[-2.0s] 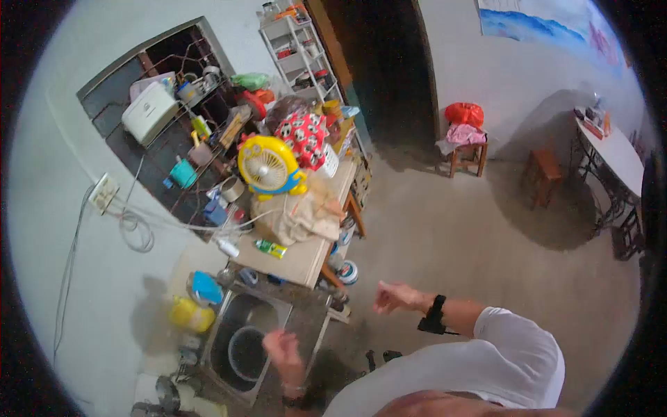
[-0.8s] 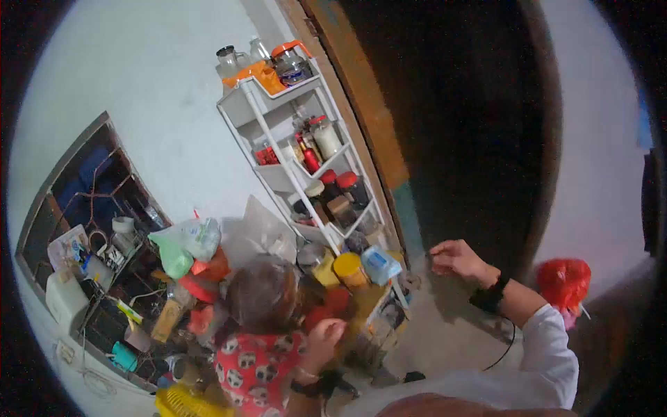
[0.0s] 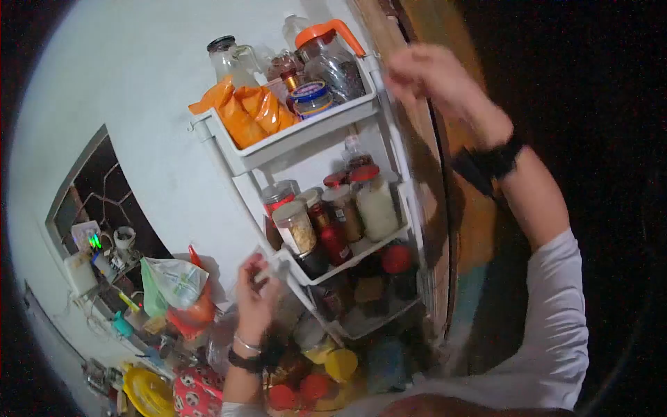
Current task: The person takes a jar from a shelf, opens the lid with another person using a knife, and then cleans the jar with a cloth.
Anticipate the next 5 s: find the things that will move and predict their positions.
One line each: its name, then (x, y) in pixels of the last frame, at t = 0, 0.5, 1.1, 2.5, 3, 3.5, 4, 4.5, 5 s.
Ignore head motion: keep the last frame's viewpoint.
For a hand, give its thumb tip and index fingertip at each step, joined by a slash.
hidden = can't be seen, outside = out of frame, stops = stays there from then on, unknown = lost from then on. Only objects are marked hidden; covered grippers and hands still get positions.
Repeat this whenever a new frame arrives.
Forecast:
glass jar with red and black lid: (231, 64) (231, 64) (231, 70) hidden (162, 261) outside hidden hidden hidden
left hand: (275, 282)/(258, 259) (265, 220)/(256, 212) (262, 218)/(253, 213) unknown
right hand: (393, 66)/(393, 79) (239, 32)/(246, 34) (229, 54)/(238, 58) unknown

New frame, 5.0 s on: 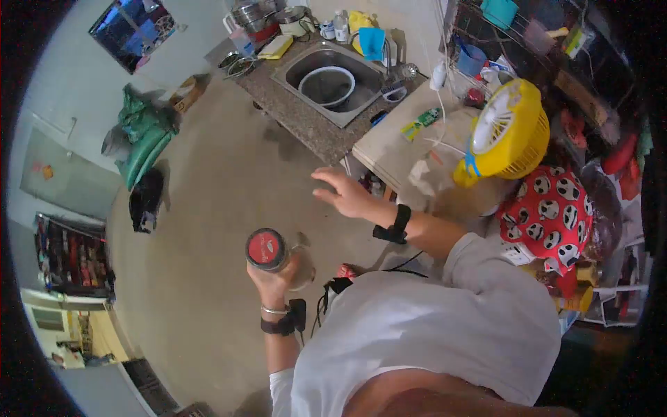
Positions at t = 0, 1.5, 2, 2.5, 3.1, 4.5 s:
glass jar with red and black lid: (279, 259) (269, 72) (278, 61) (275, 65) (278, 67) (271, 66)
blue cleaning cloth: (371, 43) (264, 48) (280, 50) (273, 55) (292, 67) (291, 69)
left hand: (294, 252)/(272, 241) (285, 65)/(282, 51) (284, 60)/(280, 53) (282, 59)/(280, 56) (285, 70)/(280, 55) (274, 72)/(256, 63)
right hand: (314, 195)/(313, 176) (262, 50)/(263, 47) (280, 52)/(281, 45) (272, 52)/(270, 44) (287, 55)/(285, 58) (276, 70)/(276, 69)

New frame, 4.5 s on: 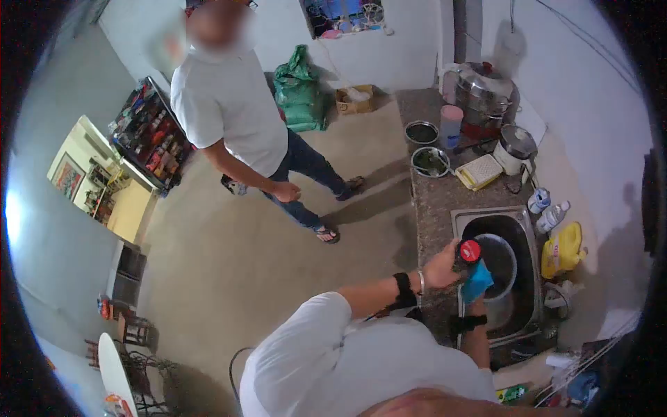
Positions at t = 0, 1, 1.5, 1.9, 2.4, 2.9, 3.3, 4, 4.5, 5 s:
glass jar with red and black lid: (465, 261) (458, 267) (458, 267) (457, 268) (470, 265) (473, 274) (470, 271) (463, 265) (452, 204) (455, 187)
blue cleaning cloth: (477, 281) (480, 284) (476, 269) (463, 288) (462, 275) (452, 290) (536, 314) (554, 309) stops
left hand: (461, 273)/(454, 232) (451, 258)/(459, 221) (452, 261)/(461, 242) (446, 261)/(453, 243) (457, 262)/(458, 246) (455, 274)/(463, 253) (449, 271)/(454, 257) (445, 256)/(449, 246) (435, 201)/(434, 187) (435, 178)/(430, 168)
right hand: (465, 267)/(466, 256) (481, 258)/(476, 247) (462, 257)/(462, 245) (456, 270)/(459, 257) (457, 277)/(481, 267) (468, 297)/(470, 283) (538, 326)/(547, 317) (550, 318)/(565, 309) (512, 336)/(521, 328) (516, 328)/(524, 324)

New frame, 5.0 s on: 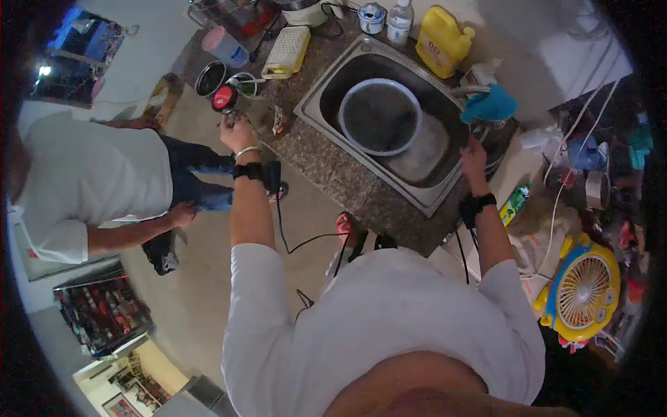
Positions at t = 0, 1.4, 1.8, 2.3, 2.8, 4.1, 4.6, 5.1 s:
left hand: (239, 115)/(228, 111) (424, 93)/(424, 100) (431, 104)/(427, 102) (438, 103)/(432, 95) (437, 106)/(431, 93) (427, 110)/(426, 105) (392, 124)/(390, 122) (256, 221)/(261, 221)
right hand: (462, 149)/(467, 138) (438, 111)/(433, 113) (424, 109)/(423, 109) (435, 104)/(425, 98) (440, 98)/(429, 92) (431, 115)/(429, 109) (463, 135)/(477, 124) (469, 133)/(472, 125)

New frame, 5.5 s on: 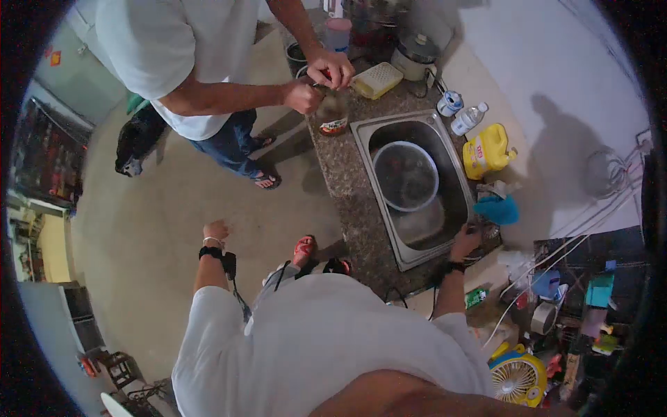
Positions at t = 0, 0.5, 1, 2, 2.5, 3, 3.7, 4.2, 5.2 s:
glass jar with red and black lid: (331, 107) (331, 107) (331, 107) (331, 107) (337, 101) (345, 99) (337, 94) (330, 98) (331, 92)
left hand: (222, 221)/(226, 221) (230, 220)/(234, 220) (222, 226)/(228, 224) (244, 197)/(243, 198) (324, 94)/(316, 73) (333, 98)/(326, 78) (335, 97)/(325, 78) (343, 100)/(338, 82) (340, 100)/(340, 79)
right hand: (466, 223)/(479, 225) (421, 232)/(429, 230) (407, 232)/(415, 228) (405, 222)/(411, 217) (336, 93)/(350, 77) (334, 85)/(349, 75) (341, 87)/(352, 75) (320, 71)/(338, 66) (327, 72)/(333, 66)

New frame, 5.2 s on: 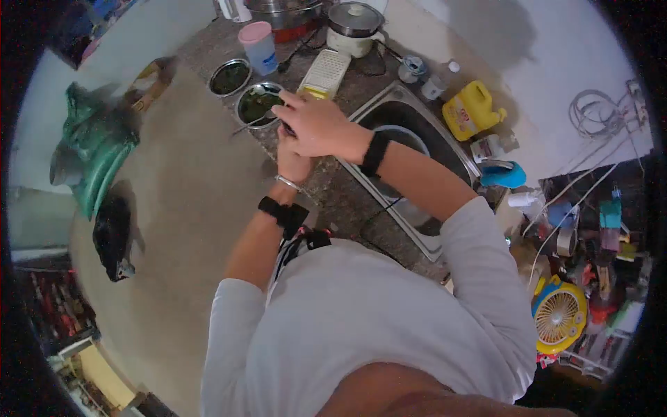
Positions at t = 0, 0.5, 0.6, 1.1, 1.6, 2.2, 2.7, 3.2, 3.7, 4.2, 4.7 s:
glass jar with red and black lid: (295, 136) (292, 132) (296, 129) (296, 127) (301, 126) (299, 112) (300, 119) (316, 136) (311, 135) stops
left hand: (310, 141)/(299, 117) (318, 137)/(299, 124) (314, 134)/(301, 125) (307, 134)/(299, 123) (302, 117)/(293, 108) (312, 103)/(301, 107) (300, 113)/(297, 132) (325, 131)/(320, 137) (306, 142)/(293, 135) (254, 166)/(249, 162) (272, 163)/(265, 156)
right hand: (286, 125)/(288, 112) (372, 158)/(370, 155) (378, 172)/(376, 167) (405, 200)/(406, 198) (384, 178)/(383, 179) (308, 122)/(315, 105) (316, 135)/(324, 113) (519, 197)/(517, 196) (432, 188)/(432, 189) (398, 170)/(404, 162) (412, 178)/(411, 177)

